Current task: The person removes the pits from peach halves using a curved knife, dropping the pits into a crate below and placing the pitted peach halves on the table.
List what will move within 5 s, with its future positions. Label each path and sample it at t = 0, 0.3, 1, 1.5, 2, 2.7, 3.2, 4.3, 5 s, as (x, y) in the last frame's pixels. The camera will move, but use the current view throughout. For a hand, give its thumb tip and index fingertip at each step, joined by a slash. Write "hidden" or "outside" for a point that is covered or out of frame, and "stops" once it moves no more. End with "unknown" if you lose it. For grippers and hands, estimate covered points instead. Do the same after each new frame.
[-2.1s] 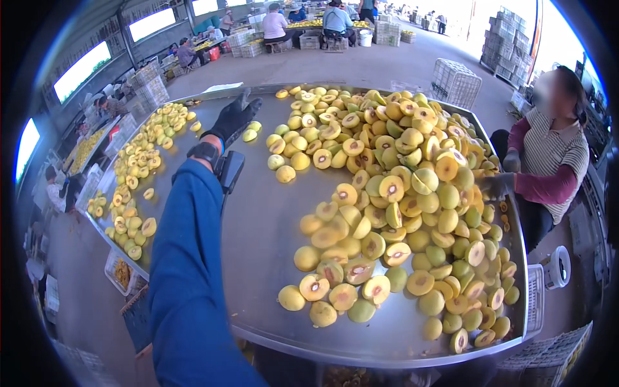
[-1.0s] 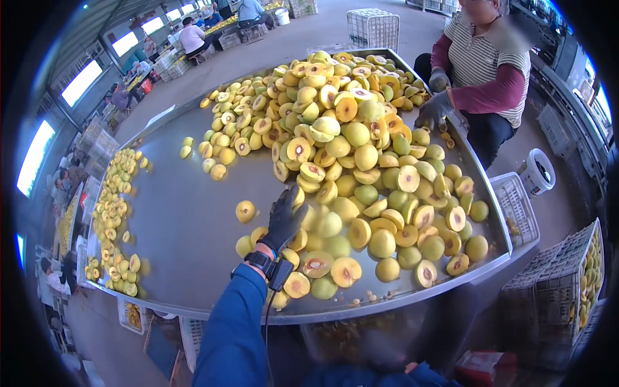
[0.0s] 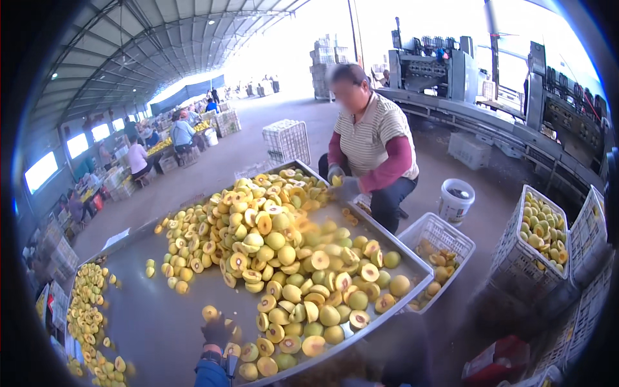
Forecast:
curved pitting knife with wooden handle: hidden hidden (343, 351) (318, 372) (318, 375) outside (346, 366) (291, 360) (304, 378)
yellow peach half: (228, 327) (229, 328) (323, 364) (300, 372) (305, 374) (314, 379) (285, 372) hidden hidden
yellow peach half: hidden hidden (229, 356) (229, 356) (229, 356) (229, 356) (229, 356) (267, 373) (280, 386)
left hand: (233, 319)/(222, 308) (232, 324)/(222, 306) (319, 372)/(307, 348) (270, 367)/(286, 346) (279, 362)/(290, 346) (286, 359)/(316, 357) (252, 363)/(276, 348) (271, 372)/(249, 350) (262, 384)/(257, 362)
right hand: (338, 385)/(336, 382) (331, 385)/(335, 385) (331, 354)/(324, 352) (323, 379)/(329, 373) (328, 384)/(331, 378) outside (351, 370)/(350, 366) (285, 371)/(287, 358) (298, 386)/(298, 381)

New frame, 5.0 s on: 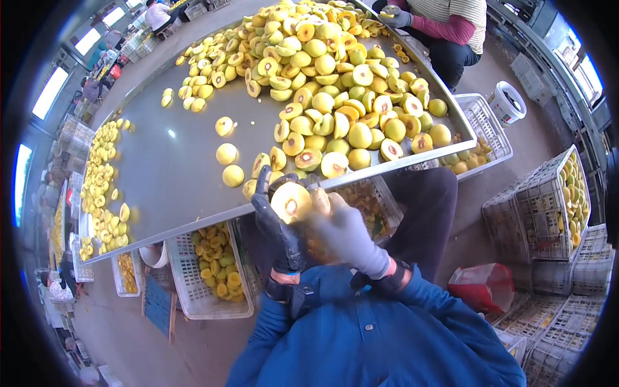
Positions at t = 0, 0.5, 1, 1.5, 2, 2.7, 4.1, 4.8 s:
curved pitting knife with wooden handle: (320, 201) (312, 216) (309, 208) (323, 209) (364, 221) hidden (321, 205) (329, 209)
yellow peach half: (290, 202) (300, 203) (306, 187) (310, 164) (230, 227) hidden hidden hidden
yellow peach half: (227, 154) (227, 154) (227, 154) (227, 154) (227, 154) (239, 144) (317, 190) (332, 182)
left hand: (269, 195)/(270, 169) (277, 190)/(277, 165) (269, 155)/(297, 138) (287, 144)/(312, 128) (210, 223)/(220, 209) (241, 152)/(233, 136) (286, 175)/(304, 166) (286, 173)/(312, 160)
right hand: (311, 209)/(312, 205) (309, 226)/(325, 221) (316, 233)/(311, 239) (326, 216)/(319, 208) (361, 218)/(372, 221) (343, 238)/(343, 240) (330, 231)/(329, 209) (333, 218)/(333, 203)

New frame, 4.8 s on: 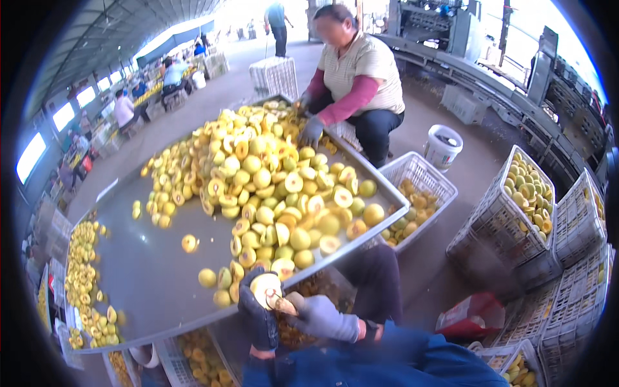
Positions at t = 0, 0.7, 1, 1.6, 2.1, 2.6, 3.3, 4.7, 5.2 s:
curved pitting knife with wooden handle: (284, 305) (329, 236) (332, 235) (318, 243) (312, 247) (309, 245) (302, 275) (326, 314) (326, 313)
yellow peach half: (266, 290) (309, 242) (315, 224) (316, 205) (317, 204) (311, 205) (297, 239) hidden hidden
left hand: (240, 284)/(260, 269) (288, 249)/(291, 238) (311, 234)/(310, 228) (284, 219)/(301, 214) (287, 216)/(302, 214) (287, 208)/(303, 212) (275, 234)/(298, 233) (209, 280)/(197, 263) (199, 267)/(203, 258)
right hand: (289, 312)/(286, 300) (313, 244)/(314, 240) (318, 241)/(318, 232) (318, 250)/(317, 240) (314, 257)/(310, 243) (306, 249)/(306, 245) (301, 278)/(303, 274) (323, 314)/(332, 312) (322, 321)/(327, 312)

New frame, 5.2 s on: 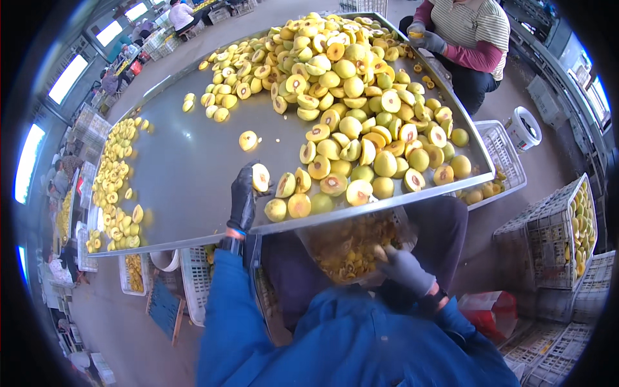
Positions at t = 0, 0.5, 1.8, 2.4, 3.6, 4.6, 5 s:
curved pitting knife with wooden handle: (380, 253) (328, 232) (349, 253) (381, 249) (355, 217) (338, 231) (345, 234)
yellow peach half: (259, 177) (314, 225) (374, 244) (244, 245) hidden hidden hidden
yellow peach half: (285, 185) (285, 185) (285, 185) (285, 185) (326, 223) (337, 221) (342, 221)
left hand: (255, 170)/(261, 161) (263, 209)/(308, 192) (337, 213)/(364, 225) (227, 228)/(233, 221) (315, 216)/(308, 189) (317, 211)/(319, 183) (321, 215)/(323, 185)
right hand: (374, 262)/(381, 252) (329, 244)/(337, 236) (342, 273)/(341, 272) (387, 256)/(392, 250) (345, 231)/(345, 218) (343, 250)/(351, 234) (342, 249)/(351, 234)

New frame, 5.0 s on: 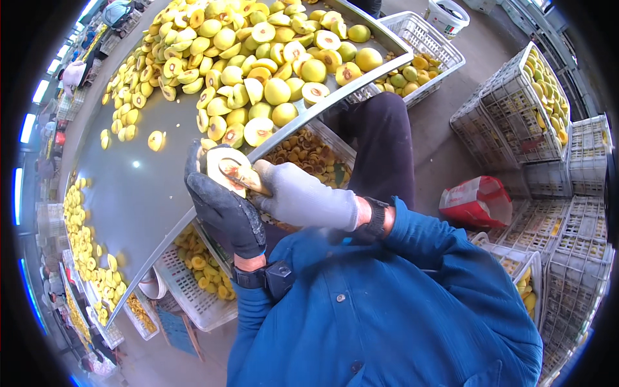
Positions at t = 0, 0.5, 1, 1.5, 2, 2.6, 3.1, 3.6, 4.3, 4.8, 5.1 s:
curved pitting knife with wooden handle: (249, 180) (254, 182) (261, 185) (257, 189) (258, 183) (267, 182) (267, 161) (260, 160) (263, 178) (314, 174) hidden
yellow peach half: (228, 169) (236, 170) (241, 172) (238, 173) (243, 166) (250, 159) (241, 140) (229, 146) (238, 165) (225, 192) (222, 240)
left hand: (193, 174)/(200, 144) (204, 169)/(211, 143) (204, 153)/(231, 136) (192, 163)/(227, 139) (195, 151)/(231, 132) (222, 142)/(240, 131) (202, 125)/(240, 113) (186, 140)/(221, 121) (226, 153)/(225, 132) (203, 189)/(212, 171) (196, 242)/(209, 220)
right hand: (253, 197)/(257, 177) (261, 199)/(268, 185) (265, 203)/(270, 205) (260, 206)/(261, 200) (268, 200)/(273, 199) (274, 199)/(266, 180) (273, 178)/(273, 161) (263, 174)/(271, 168) (275, 188)/(269, 176) (315, 180)/(317, 171) (319, 153)/(325, 147)

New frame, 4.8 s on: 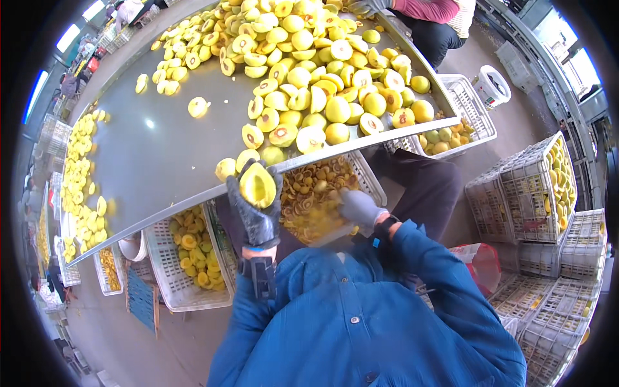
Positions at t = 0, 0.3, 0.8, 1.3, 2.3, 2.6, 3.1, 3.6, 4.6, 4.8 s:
curved pitting knife with wooden handle: (336, 197) hidden hidden hidden (337, 208) (305, 188) (280, 186) (283, 182) (293, 199) (294, 207)
yellow peach half: (257, 186) (231, 231) (229, 252) (219, 258) hidden hidden hidden hidden hidden hidden
yellow peach half: (226, 169) (226, 169) (226, 169) (226, 169) (223, 165) (223, 170) (258, 174) (271, 165) (291, 173) (285, 183)
left hand: (237, 174)/(250, 161) (205, 224)/(224, 206) (207, 250)/(220, 233) (193, 261)/(208, 243) (227, 166)/(220, 149) (222, 166)/(229, 148) (244, 164)/(256, 147) (240, 153)/(265, 141) (248, 155)/(288, 150) (250, 159)/(285, 161)
right hand: (335, 203)/(338, 196) (345, 180)/(351, 176) (326, 178)/(328, 172) (326, 185)/(326, 182) (330, 215)/(338, 206) (298, 203)/(308, 190) (285, 195)/(298, 194) (293, 195)/(299, 183) (303, 218)/(298, 199) (302, 229)/(297, 225)

